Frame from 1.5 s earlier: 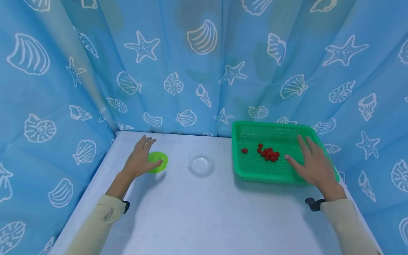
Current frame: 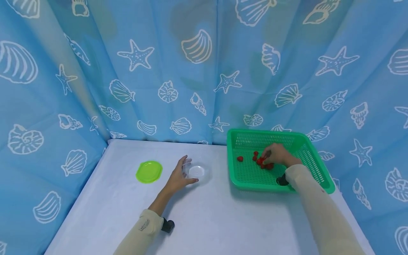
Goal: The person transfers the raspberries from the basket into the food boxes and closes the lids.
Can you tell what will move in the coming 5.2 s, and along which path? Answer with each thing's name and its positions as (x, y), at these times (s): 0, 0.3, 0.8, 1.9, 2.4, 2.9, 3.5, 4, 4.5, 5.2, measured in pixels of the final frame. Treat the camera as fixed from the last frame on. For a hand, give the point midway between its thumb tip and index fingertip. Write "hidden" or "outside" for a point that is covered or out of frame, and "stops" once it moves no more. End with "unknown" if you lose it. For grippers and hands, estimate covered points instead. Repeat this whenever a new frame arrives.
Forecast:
red raspberry: (262, 159) (262, 159) (257, 146) (201, 158) (190, 167) (190, 169) stops
right hand: (263, 159) (263, 157) (257, 146) (203, 156) (192, 166) (191, 167) (197, 152) (234, 132) (260, 145) (264, 154)

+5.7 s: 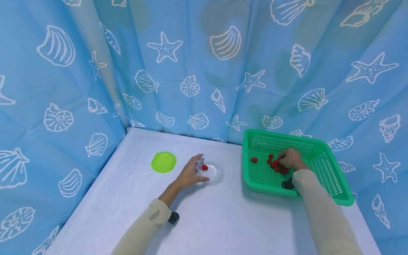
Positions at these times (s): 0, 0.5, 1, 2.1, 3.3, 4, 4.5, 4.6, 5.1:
red raspberry: hidden (276, 162) (274, 162) (251, 145) (209, 165) (206, 169) stops
right hand: (279, 158) (278, 158) (276, 158) (252, 145) (210, 164) (207, 169) (206, 169) (206, 169) (217, 157)

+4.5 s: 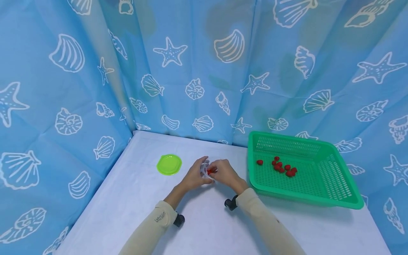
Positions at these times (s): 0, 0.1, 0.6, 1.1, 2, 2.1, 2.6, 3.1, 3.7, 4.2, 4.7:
red raspberry: hidden hidden hidden hidden hidden hidden (278, 164) (279, 165) (277, 155) (257, 146) (230, 154)
right hand: (211, 171) (211, 171) (222, 159) (266, 139) (280, 160) (280, 161) (279, 163) (280, 163) (277, 153) (258, 146) (231, 154)

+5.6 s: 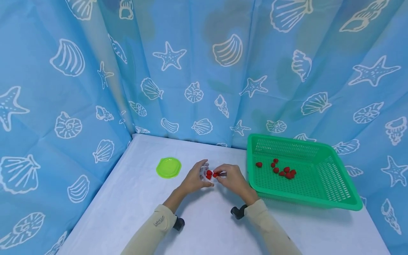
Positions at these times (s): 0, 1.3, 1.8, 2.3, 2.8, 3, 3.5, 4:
red raspberry: hidden hidden (286, 170) (286, 170) (286, 170) (285, 170) (282, 166) (276, 160)
right hand: (217, 173) (253, 149) (285, 154) (287, 162) (284, 167) (284, 167) (281, 164) (275, 158)

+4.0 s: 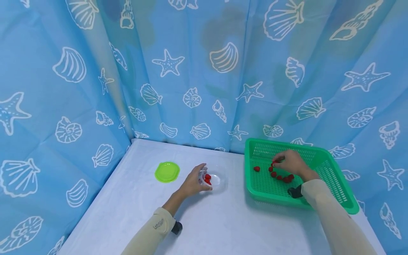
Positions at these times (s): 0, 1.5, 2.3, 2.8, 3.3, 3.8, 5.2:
red raspberry: (273, 164) (220, 167) (213, 178) (216, 179) (218, 182) stops
right hand: (273, 162) (220, 167) (213, 177) (212, 177) (237, 156) (267, 151) (272, 160)

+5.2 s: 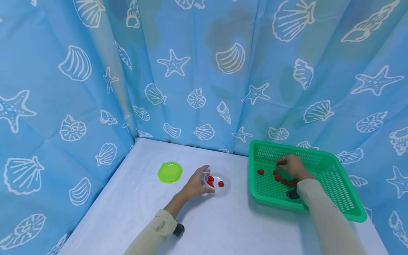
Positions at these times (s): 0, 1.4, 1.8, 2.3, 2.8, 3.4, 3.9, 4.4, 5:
red raspberry: (278, 166) (245, 154) (227, 160) (218, 172) (217, 178) (215, 181) stops
right hand: (277, 163) (244, 154) (228, 160) (219, 172) (218, 177) (216, 180) (216, 180) (229, 163) (271, 152)

